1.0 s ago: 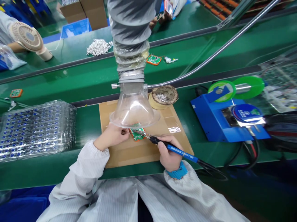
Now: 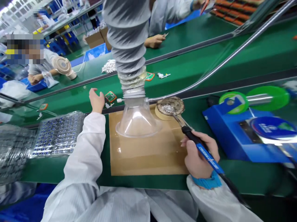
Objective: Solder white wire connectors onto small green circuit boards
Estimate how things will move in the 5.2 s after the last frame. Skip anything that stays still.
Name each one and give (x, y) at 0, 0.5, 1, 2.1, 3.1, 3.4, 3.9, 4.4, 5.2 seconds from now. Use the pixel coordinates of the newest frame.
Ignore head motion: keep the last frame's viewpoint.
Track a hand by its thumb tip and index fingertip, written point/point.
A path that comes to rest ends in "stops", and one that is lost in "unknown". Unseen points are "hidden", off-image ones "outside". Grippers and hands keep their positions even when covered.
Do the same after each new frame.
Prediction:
blue and black soldering iron: (203, 151) (202, 149) (206, 148) (142, 159) (147, 159) (147, 159) (150, 164) (151, 167) (150, 158)
green circuit board with white connector: (149, 76) (157, 65) hidden (135, 140) stops
left hand: (103, 94)/(102, 91) (141, 80)/(150, 72) (117, 109)/(113, 103) (56, 127)/(59, 125) (64, 122)/(68, 120) (70, 117)/(71, 117) (129, 161)/(130, 154) (138, 167)/(129, 164) (131, 152)/(130, 154)
right hand: (188, 140)/(191, 133) (185, 140)/(189, 131) (187, 139)/(192, 132) (137, 156)/(134, 145) (140, 154)/(138, 144) (140, 154)/(138, 144) (139, 157)/(138, 148) (133, 162)/(136, 154) (133, 151)/(137, 145)

